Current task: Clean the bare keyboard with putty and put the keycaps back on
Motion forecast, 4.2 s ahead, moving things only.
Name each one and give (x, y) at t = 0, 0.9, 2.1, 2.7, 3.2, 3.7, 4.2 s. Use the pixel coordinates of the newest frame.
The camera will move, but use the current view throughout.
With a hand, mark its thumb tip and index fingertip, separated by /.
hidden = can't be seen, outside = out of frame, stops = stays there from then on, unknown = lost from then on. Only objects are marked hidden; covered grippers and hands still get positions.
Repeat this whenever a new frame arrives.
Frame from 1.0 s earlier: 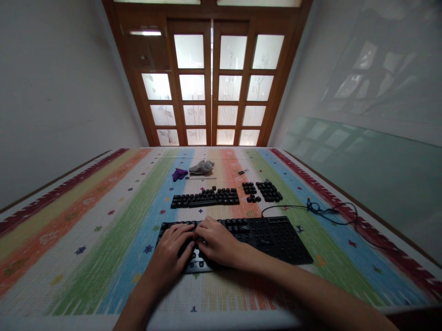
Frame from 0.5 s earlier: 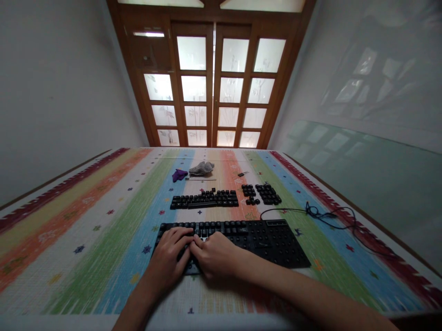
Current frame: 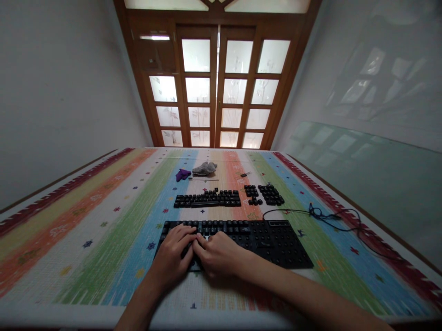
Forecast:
black keycap: (206, 191) (206, 191) (204, 190) (205, 187) (199, 235) stops
right hand: (201, 263)/(196, 248) (214, 191)/(210, 192) (208, 192)/(204, 192) (207, 191)/(204, 188) (205, 242)/(202, 239) (204, 239)/(204, 241) (202, 239)/(205, 243)

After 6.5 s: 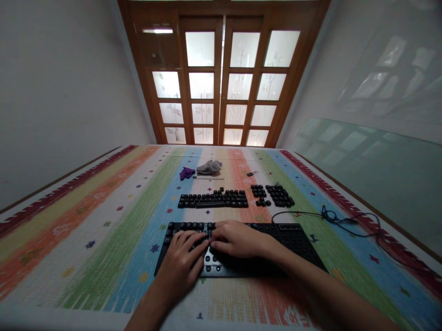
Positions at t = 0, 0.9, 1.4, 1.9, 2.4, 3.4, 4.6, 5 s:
black keycap: (215, 192) (215, 191) (211, 186) (216, 234) (214, 241) (216, 239) hidden hidden
left hand: (200, 252)/(212, 243) (199, 249)/(207, 241) (199, 248)/(207, 241) (200, 250)/(209, 244) (204, 251)/(214, 246) (211, 252)/(221, 244) stops
right hand: (213, 245)/(214, 248) (217, 190)/(214, 192) (212, 190)/(210, 186) (217, 236)/(216, 231) (217, 243)/(216, 243) (215, 253)/(209, 244) (220, 191)/(218, 193) (220, 190)/(216, 191)

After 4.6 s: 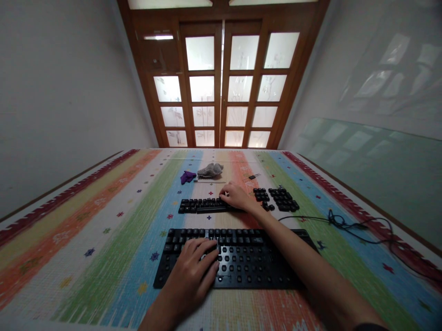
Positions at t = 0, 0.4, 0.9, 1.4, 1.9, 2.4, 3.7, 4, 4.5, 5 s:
black keycap: (221, 196) (220, 194) (219, 193) (221, 216) (221, 250) (223, 250) (223, 248) hidden hidden hidden
right hand: (222, 196)/(220, 198) (222, 194)/(218, 195) (220, 195)/(216, 195) (223, 219)/(220, 217) (225, 254)/(222, 254) (227, 254)/(222, 256) (226, 252)/(226, 259) (227, 261)/(217, 253) (226, 267)/(216, 243) (227, 261)/(218, 247)

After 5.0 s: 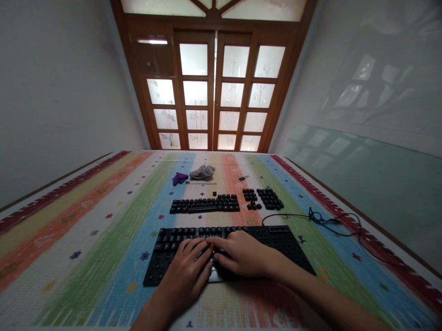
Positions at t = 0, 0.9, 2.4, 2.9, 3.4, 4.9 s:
black keycap: (215, 194) (215, 194) (221, 238) (217, 245) stops
left hand: (208, 263)/(217, 249) (210, 266)/(219, 248) (208, 268)/(220, 259) (209, 269)/(220, 260) (209, 270)/(223, 257) (214, 269)/(222, 262)
right hand: (216, 256)/(207, 244) (218, 192)/(214, 192) (226, 243)/(220, 237) (225, 248)/(219, 244) (223, 249)/(221, 251) (220, 261)/(217, 254)

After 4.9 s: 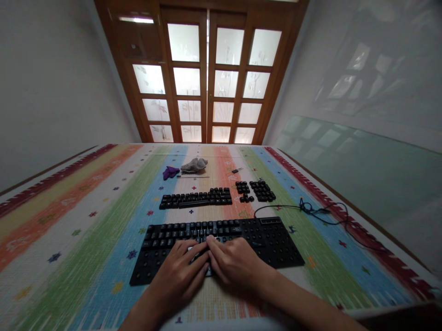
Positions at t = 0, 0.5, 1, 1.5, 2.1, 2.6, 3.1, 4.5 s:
black keycap: (212, 190) (212, 190) (212, 190) (211, 190) (210, 188) (210, 195) (217, 220) (218, 237)
left hand: (204, 265)/(213, 257) (203, 264)/(215, 254) (205, 267)/(215, 250) (205, 268)/(215, 251) (204, 268)/(215, 252) (205, 268)/(215, 251) (207, 267)/(217, 248) (216, 258)/(224, 251)
right hand: (211, 256)/(208, 249) (214, 251)/(213, 248) (216, 201)/(211, 202) (213, 189)/(211, 190) (213, 188)/(210, 188) (213, 196)/(210, 195) (221, 222)/(217, 220) (221, 241)/(216, 239)

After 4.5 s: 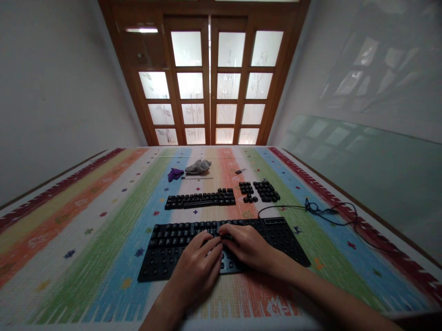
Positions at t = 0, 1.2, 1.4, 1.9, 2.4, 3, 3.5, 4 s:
right hand: (225, 240)/(219, 238) (227, 254)/(213, 234) (229, 253)/(215, 234) (229, 263)/(216, 237) (230, 246)/(225, 243) (226, 192)/(223, 193) (221, 189)/(219, 189) (218, 186)/(217, 185)

